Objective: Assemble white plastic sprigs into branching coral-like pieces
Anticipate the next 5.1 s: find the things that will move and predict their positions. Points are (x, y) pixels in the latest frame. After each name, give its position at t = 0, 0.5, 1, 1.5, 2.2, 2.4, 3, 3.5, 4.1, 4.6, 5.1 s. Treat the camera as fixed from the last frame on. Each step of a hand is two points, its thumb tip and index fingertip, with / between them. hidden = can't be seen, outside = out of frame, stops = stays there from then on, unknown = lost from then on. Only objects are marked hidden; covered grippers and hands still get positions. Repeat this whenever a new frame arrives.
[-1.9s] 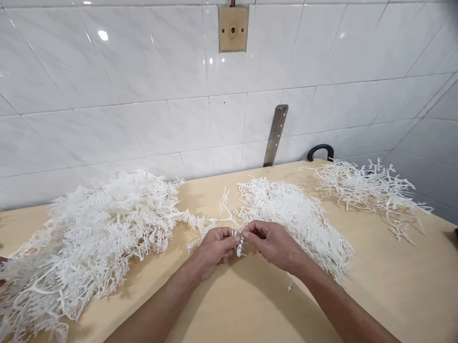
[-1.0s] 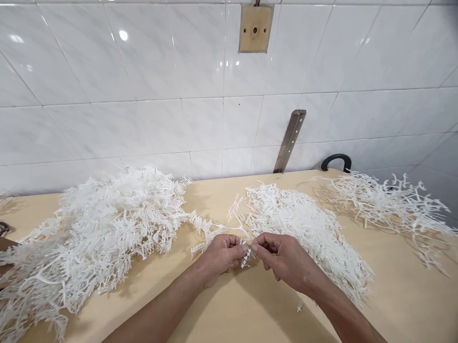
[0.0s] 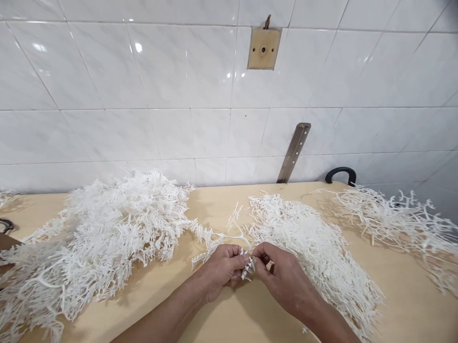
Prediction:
white plastic branching stem with sprigs: (230, 244) (230, 246) (222, 234) (222, 234) (225, 237) (224, 238) (226, 242) (226, 243) (222, 241) stops
left hand: (259, 259)/(242, 265) (261, 259)/(247, 268) (245, 241)/(232, 251) (247, 241)/(234, 252) (253, 247)/(240, 258) (253, 249)/(241, 259) (246, 252)/(241, 263) (245, 255)/(239, 264) (242, 251)/(233, 258) (244, 250)/(235, 260) (254, 250)/(237, 261)
right hand: (257, 260)/(254, 266) (260, 256)/(262, 262) (289, 236)/(291, 239) (291, 234)/(288, 236) (253, 253)/(251, 253) (253, 254)/(250, 254) (253, 258)/(250, 258) (251, 259)/(249, 259) (249, 254)/(249, 260) (250, 252)/(250, 262) (273, 241)/(272, 248)

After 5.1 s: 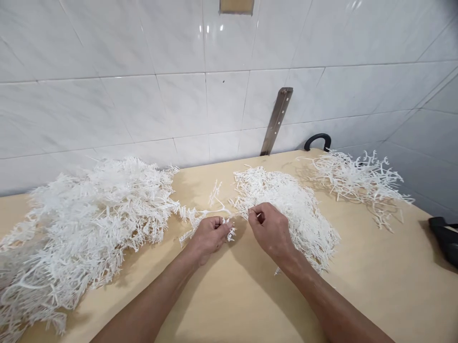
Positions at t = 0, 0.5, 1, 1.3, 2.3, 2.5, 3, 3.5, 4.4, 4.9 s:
left hand: (238, 222)/(223, 233) (231, 216)/(221, 228) (237, 220)/(228, 231) (236, 222)/(230, 232) (230, 221)/(225, 232) (232, 222)/(227, 233) (233, 216)/(222, 228) (235, 220)/(227, 232) (230, 221)/(224, 230) (230, 215)/(220, 224)
right hand: (255, 211)/(254, 217) (259, 211)/(254, 208) (236, 228)/(235, 230) (237, 229)/(239, 237) (238, 225)/(239, 233) (253, 216)/(254, 221) (270, 205)/(270, 205) (236, 228)/(234, 237) (232, 237)/(232, 242) (236, 224)/(237, 225)

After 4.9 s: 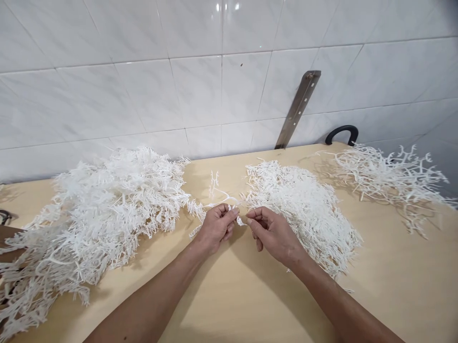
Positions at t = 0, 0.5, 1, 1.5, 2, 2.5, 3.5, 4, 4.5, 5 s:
right hand: (248, 218)/(248, 219) (242, 224)/(244, 232) (242, 225)/(245, 233) (242, 224)/(245, 233) (242, 226)/(246, 234) (243, 233)/(246, 239) (245, 224)/(247, 224) (242, 227)/(240, 229) (243, 226)/(243, 231) (247, 227)/(247, 231)

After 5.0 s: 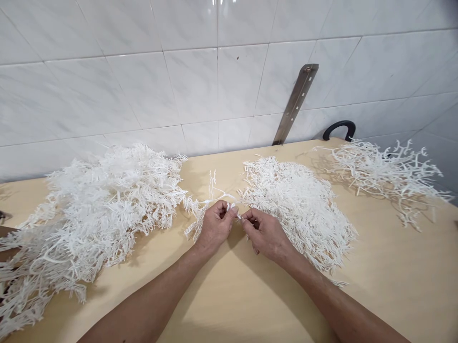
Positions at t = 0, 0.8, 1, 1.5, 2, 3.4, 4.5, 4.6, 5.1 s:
white plastic branching stem with sprigs: (212, 202) (208, 200) (208, 200) (207, 200) (218, 211) (236, 223) (208, 210) (207, 209) (211, 210)
left hand: (238, 206)/(229, 215) (236, 203)/(228, 212) (236, 203)/(228, 213) (235, 205)/(230, 213) (249, 223)/(247, 227) (227, 233)/(231, 219) (215, 216)/(217, 209) (213, 216)/(217, 207) (219, 212)/(221, 206)
right hand: (244, 223)/(244, 227) (270, 212)/(266, 209) (275, 205)/(269, 204) (248, 227)/(241, 231) (251, 213)/(244, 209) (262, 190)/(258, 196) (220, 175)/(221, 174) (218, 177)/(220, 169) (238, 195)/(238, 200)

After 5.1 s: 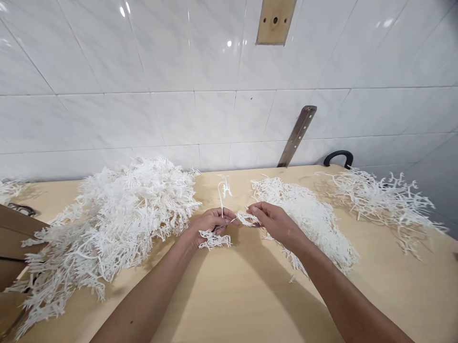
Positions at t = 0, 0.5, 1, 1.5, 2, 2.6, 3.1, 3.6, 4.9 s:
white plastic branching stem with sprigs: (225, 221) (231, 224) (235, 229) (239, 228) stops
left hand: (233, 224)/(234, 218) (242, 224)/(238, 224) (235, 218)/(231, 228) (238, 220)/(236, 230) (248, 228)/(241, 243) (245, 223)/(241, 242) (248, 226)/(240, 239) (253, 226)/(245, 230) (249, 222)/(249, 235)
right hand: (251, 209)/(250, 215) (248, 219)/(251, 212) (247, 237)/(251, 234) (245, 233)/(250, 239) (249, 233)/(254, 236) (245, 237)/(249, 241) (249, 247)/(247, 247) (259, 229)/(256, 223) (256, 228)/(253, 236)

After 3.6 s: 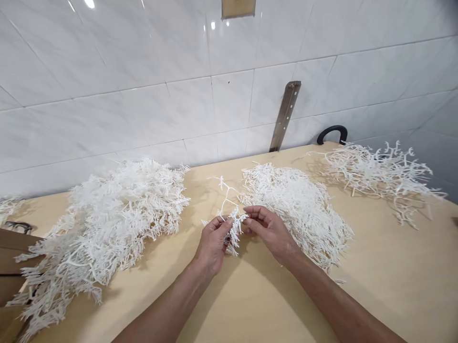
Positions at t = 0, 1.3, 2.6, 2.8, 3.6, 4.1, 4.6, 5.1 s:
left hand: (237, 216)/(232, 221) (233, 213)/(236, 226) (234, 217)/(241, 224) (235, 216)/(240, 225) (237, 221)/(235, 229) (234, 218)/(233, 230) (235, 219)/(234, 229) (235, 219)/(238, 228)
right hand: (246, 219)/(244, 213) (241, 218)/(241, 226) (241, 219)/(241, 226) (241, 216)/(243, 227) (243, 221)/(242, 226) (261, 205)/(264, 210) (259, 208)/(262, 209) (244, 220)/(242, 217)

